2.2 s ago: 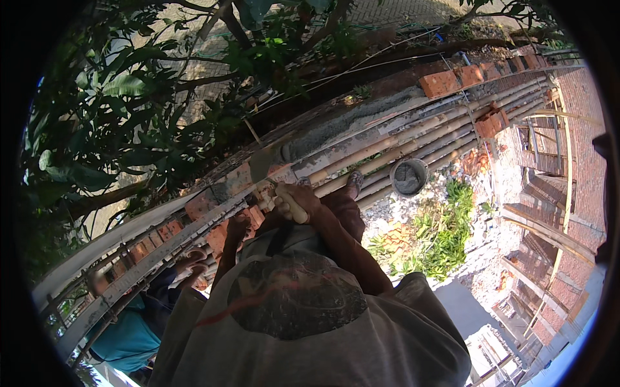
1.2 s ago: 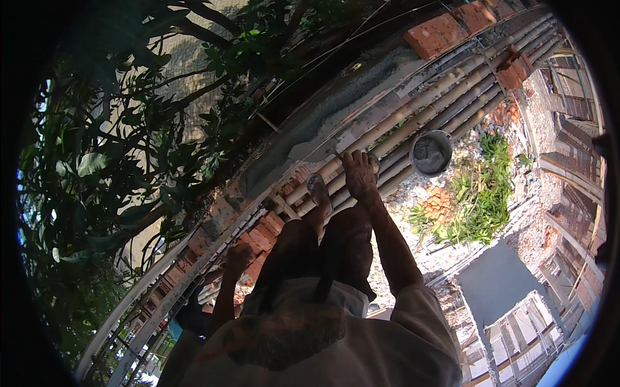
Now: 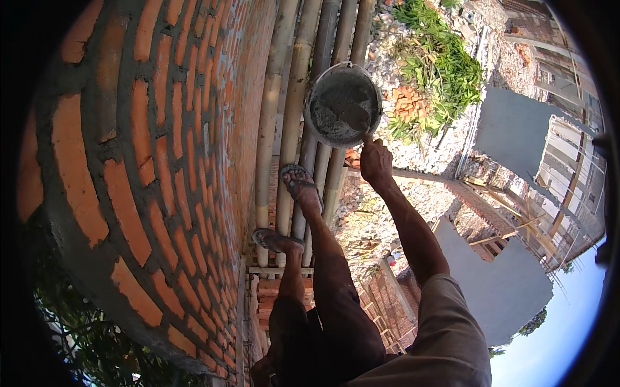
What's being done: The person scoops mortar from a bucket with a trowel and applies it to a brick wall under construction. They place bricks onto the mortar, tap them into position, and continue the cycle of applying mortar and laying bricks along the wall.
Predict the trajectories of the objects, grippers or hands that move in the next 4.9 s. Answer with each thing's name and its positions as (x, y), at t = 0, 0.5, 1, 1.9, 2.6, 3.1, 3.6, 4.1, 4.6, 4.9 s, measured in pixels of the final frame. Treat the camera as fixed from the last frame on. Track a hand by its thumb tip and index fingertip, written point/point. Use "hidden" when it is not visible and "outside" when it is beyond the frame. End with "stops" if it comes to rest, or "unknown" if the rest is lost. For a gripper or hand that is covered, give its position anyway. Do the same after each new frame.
metal trowel with wooden handle: (357, 119) (338, 126) (297, 231) (210, 362) (214, 363) outside (207, 369) (229, 367) (207, 295) (353, 139)
left hand: (263, 359)/(265, 355) (260, 356)/(263, 356) (260, 352)/(265, 349) (294, 352)/(301, 349) (268, 350)/(274, 346) (269, 352)/(274, 349) (266, 355)/(271, 351) (266, 358)/(269, 354) (271, 362)/(274, 358) (276, 360)/(278, 359)
right hand: (364, 147)/(369, 141) (343, 148)/(346, 151) (359, 259)/(358, 249) (218, 359)/(202, 358) (253, 374)/(248, 368) outside (211, 367)/(215, 372) (255, 370)/(240, 368) (242, 284)/(224, 281) (378, 172)/(381, 168)

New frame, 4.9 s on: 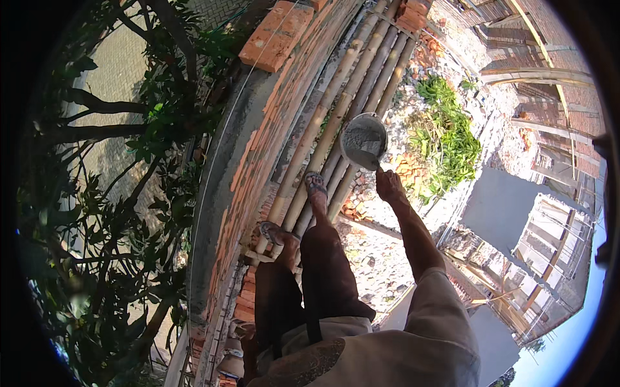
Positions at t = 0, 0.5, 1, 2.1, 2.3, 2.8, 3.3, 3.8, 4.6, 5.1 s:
metal trowel with wooden handle: (368, 154) (362, 147) (353, 150) (219, 290) (195, 305) (186, 314) (203, 338) (205, 317) (189, 307) (216, 315)
left hand: (254, 326)/(255, 327) (256, 304)/(258, 307) (252, 300)/(254, 304) (269, 312)/(274, 311) (276, 321)/(281, 319) (275, 325)/(282, 324) (282, 325)/(290, 324) (278, 324)/(288, 325) (277, 325)/(285, 325) (283, 320)/(290, 320)
right hand: (379, 176)/(380, 176) (363, 164)/(364, 163) (354, 157)/(352, 164) (245, 290)/(251, 282) (211, 307)/(204, 297) (216, 320)/(212, 311) (215, 335)/(225, 340) (226, 324)/(228, 319) (208, 314)/(198, 310) (234, 321)/(228, 317)

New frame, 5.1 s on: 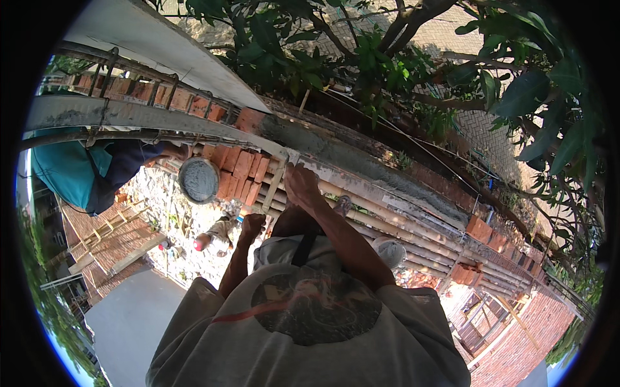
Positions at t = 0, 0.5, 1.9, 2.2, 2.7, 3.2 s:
metal trowel with wooden handle: (293, 159) (364, 186) (277, 141) (321, 163) (306, 137) (399, 183)
left hand: (261, 217)/(262, 225) (262, 219)/(262, 223) (258, 201)/(258, 208) (259, 200)/(259, 206) (266, 184)/(265, 191) (263, 180)/(261, 185)
right hand: (290, 180)/(292, 173) (365, 207)/(366, 199) (277, 173)/(283, 170) (318, 192)/(324, 193) (311, 174)/(317, 158) (391, 219)/(403, 210)

